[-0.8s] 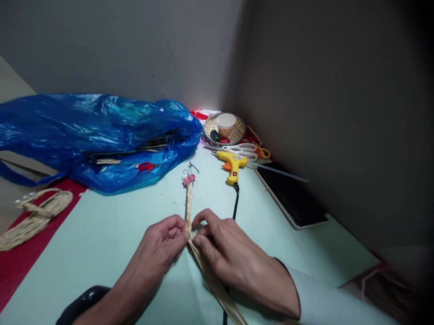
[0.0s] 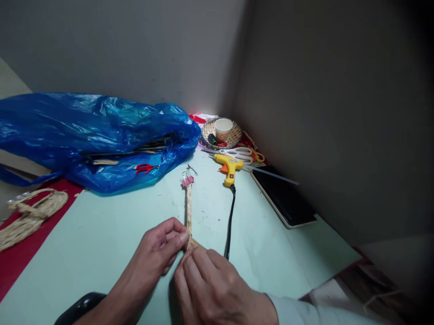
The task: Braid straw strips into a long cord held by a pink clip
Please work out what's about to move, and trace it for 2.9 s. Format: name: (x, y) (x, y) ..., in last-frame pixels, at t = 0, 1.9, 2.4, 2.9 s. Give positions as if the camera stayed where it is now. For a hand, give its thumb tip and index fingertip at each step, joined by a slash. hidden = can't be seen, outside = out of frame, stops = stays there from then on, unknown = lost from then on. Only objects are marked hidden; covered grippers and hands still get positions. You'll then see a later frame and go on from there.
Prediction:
right hand: (181, 275)/(181, 274) (183, 239)/(185, 266) (187, 242)/(180, 269) (191, 242)/(190, 267)

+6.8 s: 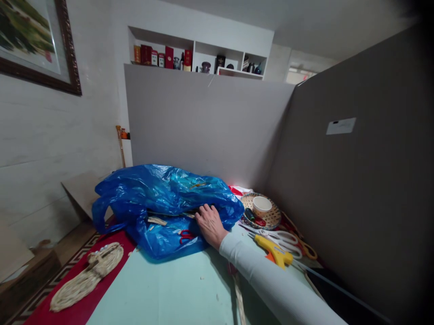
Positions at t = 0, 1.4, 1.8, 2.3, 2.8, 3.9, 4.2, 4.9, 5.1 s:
wide pale straw husk: (191, 216) hidden (205, 214) (233, 236) (241, 260) (252, 278) (254, 273) (355, 324) outside
narrow straw strip: hidden hidden hidden hidden hidden hidden hidden (205, 271) outside

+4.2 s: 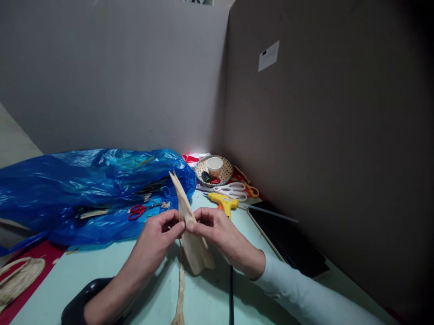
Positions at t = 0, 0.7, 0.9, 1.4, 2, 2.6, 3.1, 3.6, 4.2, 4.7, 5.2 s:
braided straw cord with pink clip: (181, 289) (181, 289) (181, 289) (181, 289) (179, 287) (179, 276) (178, 282) (176, 281) (176, 282) (177, 283) (177, 285)
wide pale straw husk: (191, 231) (268, 232) (264, 259) (267, 264) stops
narrow straw strip: hidden (132, 251) (148, 300) outside outside outside outside outside outside hidden hidden
left hand: (190, 224)/(190, 228) (135, 248)/(134, 244) (160, 275)/(162, 282) outside (180, 318)/outside (182, 313)/(182, 323) (183, 320)/(177, 320) outside (183, 317)/outside (186, 311)/outside (186, 308)/outside
right hand: (185, 228)/(188, 230) (252, 231)/(265, 243) (249, 245)/(243, 236) outside outside (178, 316)/(179, 324) (175, 313)/outside outside (186, 323)/outside (187, 321)/outside (195, 321)/outside

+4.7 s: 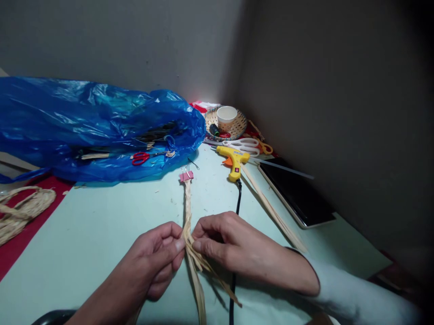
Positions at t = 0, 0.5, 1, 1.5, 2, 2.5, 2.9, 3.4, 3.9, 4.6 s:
braided straw cord with pink clip: (188, 215) (187, 217) (185, 223) (183, 225) (178, 225) (179, 226) (181, 229) (184, 226) stops
left hand: (196, 236)/(184, 248) (195, 235)/(185, 249) (196, 242)/(186, 254) (191, 240)/(186, 249) (190, 244)/(183, 248) (188, 249)/(185, 233) (182, 251)/(175, 272) (183, 273)/(195, 267) (170, 263)/(175, 259) (195, 248)/(193, 242)
right hand: (196, 244)/(202, 259) (204, 244)/(205, 256) (183, 282)/(175, 284) (202, 256)/(198, 248) (180, 241)/(188, 274) (178, 241)/(186, 280) (182, 243)/(180, 280) (181, 243)/(200, 283) (184, 245)/(182, 287) (190, 253)/(190, 269)

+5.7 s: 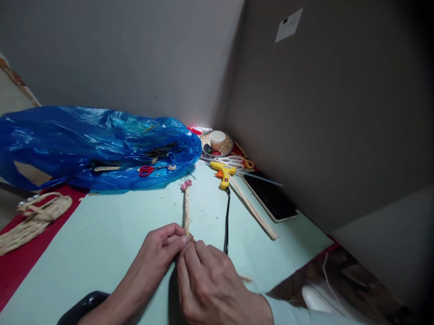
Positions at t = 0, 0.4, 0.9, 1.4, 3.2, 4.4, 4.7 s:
wide pale straw husk: (253, 210) (253, 210) (253, 210) (253, 210) (253, 210) (256, 224) (221, 229)
left hand: (194, 236)/(189, 245) (196, 240)/(191, 243) (194, 237)/(185, 232) (189, 241)/(184, 257) unknown
right hand: (187, 269)/(181, 258) (192, 232)/(193, 248) (190, 235)/(195, 259) (191, 236)/(199, 260) (202, 250)/(205, 260) (251, 205)/(252, 206) (210, 209)/(213, 207)

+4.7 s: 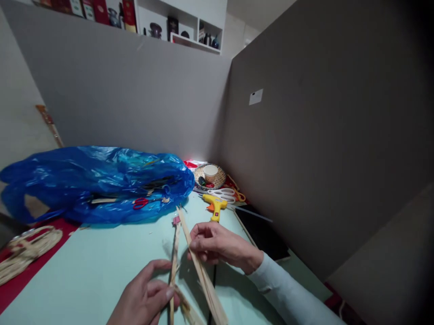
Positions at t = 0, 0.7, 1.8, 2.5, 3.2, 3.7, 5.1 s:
braided straw cord with pink clip: hidden (173, 246) (173, 246) (173, 246) (173, 246) (173, 246) (173, 256)
wide pale straw husk: (201, 271) (196, 301) (188, 308) (187, 318) (186, 314) (190, 306) (179, 309)
narrow straw strip: hidden hidden hidden hidden hidden (237, 295) (229, 252)
right hand: (190, 248)/(196, 245) (167, 282)/(185, 274) (172, 285)/(180, 283) (170, 295)/(179, 288) (166, 294)/(179, 287) (223, 227)/(227, 234) (176, 256)/(179, 264)

